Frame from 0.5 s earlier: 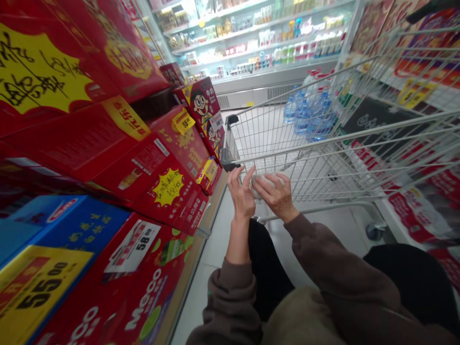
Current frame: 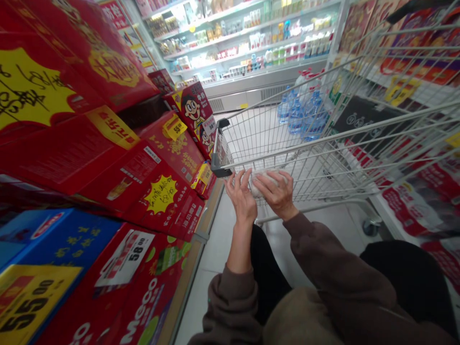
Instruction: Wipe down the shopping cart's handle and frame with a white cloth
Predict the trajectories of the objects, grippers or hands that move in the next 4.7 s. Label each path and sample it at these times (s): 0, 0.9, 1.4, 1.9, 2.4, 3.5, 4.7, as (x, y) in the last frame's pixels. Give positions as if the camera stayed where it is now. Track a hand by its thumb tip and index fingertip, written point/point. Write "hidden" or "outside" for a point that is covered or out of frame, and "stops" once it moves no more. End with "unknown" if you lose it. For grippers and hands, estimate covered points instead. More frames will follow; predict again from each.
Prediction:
white cloth: (264, 183) (271, 179) (281, 191) (285, 188) (290, 181) (311, 182) (312, 186)
left hand: (244, 186)/(251, 170) (238, 188)/(250, 171) (262, 189)/(262, 169) (267, 178)/(273, 164) (267, 179)/(273, 164) (298, 182)/(293, 163) (298, 169)/(294, 158)
right hand: (261, 188)/(253, 184) (266, 185)/(257, 181) (280, 190)/(271, 186) (284, 186)/(276, 184) (289, 182)/(279, 179) (308, 181)/(298, 174) (311, 183)/(300, 178)

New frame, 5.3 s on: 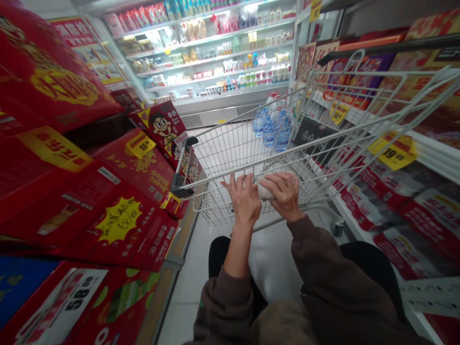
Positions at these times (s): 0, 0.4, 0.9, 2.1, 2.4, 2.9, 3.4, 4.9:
white cloth: (270, 187) (270, 197) (281, 194) (290, 177) (284, 194) (292, 192) (289, 202) (272, 206)
left hand: (254, 185)/(253, 175) (254, 186)/(253, 175) (260, 188)/(257, 175) (272, 181)/(271, 168) (267, 180)/(271, 169) (254, 181)/(264, 173) (242, 193)/(253, 180) (252, 202)/(260, 181)
right hand: (270, 192)/(261, 186) (272, 201)/(262, 195) (281, 197)/(273, 190) (288, 183)/(281, 177) (285, 196)/(275, 190) (298, 198)/(285, 186) (292, 208)/(281, 196) (265, 207)/(259, 204)

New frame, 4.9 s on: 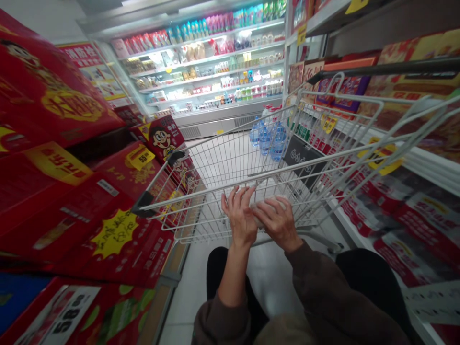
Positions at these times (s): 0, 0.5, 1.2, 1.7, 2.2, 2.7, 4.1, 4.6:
white cloth: (267, 213) (273, 204) (281, 211) (285, 210) (290, 208) (298, 208) (316, 194) (326, 194)
metal wire shopping cart: (259, 173) (259, 173) (260, 172) (260, 172) (261, 172) (263, 172) (267, 172) (270, 171)
left hand: (246, 209)/(254, 189) (248, 206)/(253, 189) (263, 199)/(264, 184) (267, 200)/(268, 184) (270, 200)/(269, 185) (284, 199)/(285, 181) (300, 192)/(301, 178) (313, 188)/(314, 172)
right hand: (260, 215)/(254, 212) (269, 209)/(261, 204) (275, 212)/(268, 208) (279, 212)/(271, 207) (286, 212)/(278, 204) (293, 210)/(285, 202) (311, 196)/(306, 188) (317, 194)/(312, 188)

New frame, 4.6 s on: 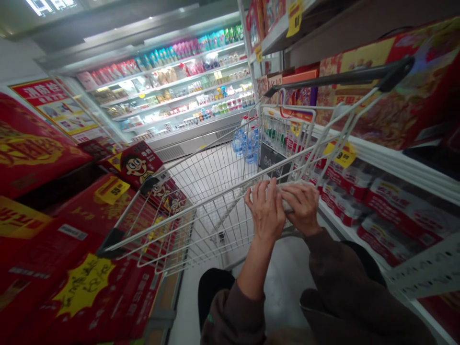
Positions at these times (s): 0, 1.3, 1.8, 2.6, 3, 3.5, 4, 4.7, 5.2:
white cloth: (292, 198) (309, 184) (312, 179) (308, 194) (314, 181) (318, 186) (309, 196) (300, 206) (307, 200)
metal wire shopping cart: (237, 186) (245, 180) (248, 176) stops
left hand: (278, 196)/(277, 180) (298, 187)/(295, 171) (297, 175)/(294, 162) (299, 181)/(293, 166) (301, 183)/(296, 168) (297, 191)/(295, 174) (264, 216)/(263, 203) (239, 223)/(231, 214) (232, 225)/(220, 217)
right hand: (284, 200)/(279, 195) (296, 188)/(290, 182) (306, 182)/(300, 176) (300, 196)/(296, 191) (312, 186)/(306, 177) (318, 191)/(311, 179) (309, 202)/(309, 187) (303, 211)/(295, 197) (308, 207)/(303, 194)

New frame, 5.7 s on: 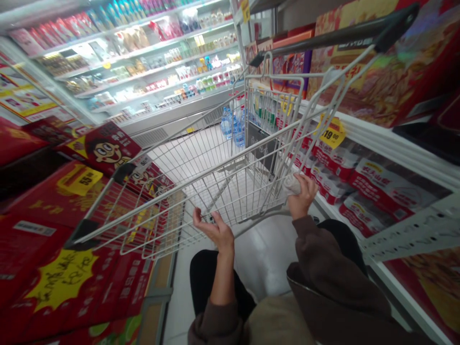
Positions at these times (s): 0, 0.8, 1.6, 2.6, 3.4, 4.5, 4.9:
white cloth: (293, 185) (274, 194) (269, 196) (253, 186) (241, 202) (235, 206) (230, 215)
metal wire shopping cart: (232, 161) (228, 166) (224, 169) (225, 168) (221, 170) (215, 173) (214, 177)
left hand: (214, 213)/(195, 209) (218, 215)/(200, 209) (245, 214)/(237, 200) (215, 217)/(207, 207) (213, 219)/(211, 207) (201, 222)/(201, 214) (208, 226)/(206, 215)
right hand: (293, 192)/(291, 178) (276, 200)/(270, 187) (272, 198)/(264, 185) (256, 195)/(247, 183) (246, 207)/(233, 196) (239, 207)/(225, 201) (235, 215)/(223, 207)

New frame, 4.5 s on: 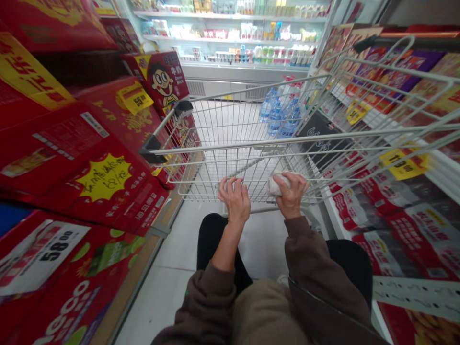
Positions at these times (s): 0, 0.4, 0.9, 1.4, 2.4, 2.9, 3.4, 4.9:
white cloth: (280, 186) (277, 192) (272, 184) (268, 174) (239, 173) (231, 183) (218, 189) (171, 191)
metal wire shopping cart: (277, 147) (277, 150) (275, 146) (273, 146) (265, 145) (259, 146) (257, 145) (253, 146)
left hand: (243, 186)/(243, 179) (250, 193)/(249, 182) (230, 192)/(226, 180) (229, 192)/(224, 180) (219, 193)/(215, 182) (211, 195)/(206, 183) (200, 197)/(196, 184) (141, 199)/(164, 178)
right hand: (282, 189)/(274, 177) (280, 194)/(275, 182) (275, 192)/(268, 179) (272, 184)/(266, 170) (245, 184)/(235, 170) (237, 188)/(225, 177) (224, 190)/(211, 182) (175, 196)/(166, 190)

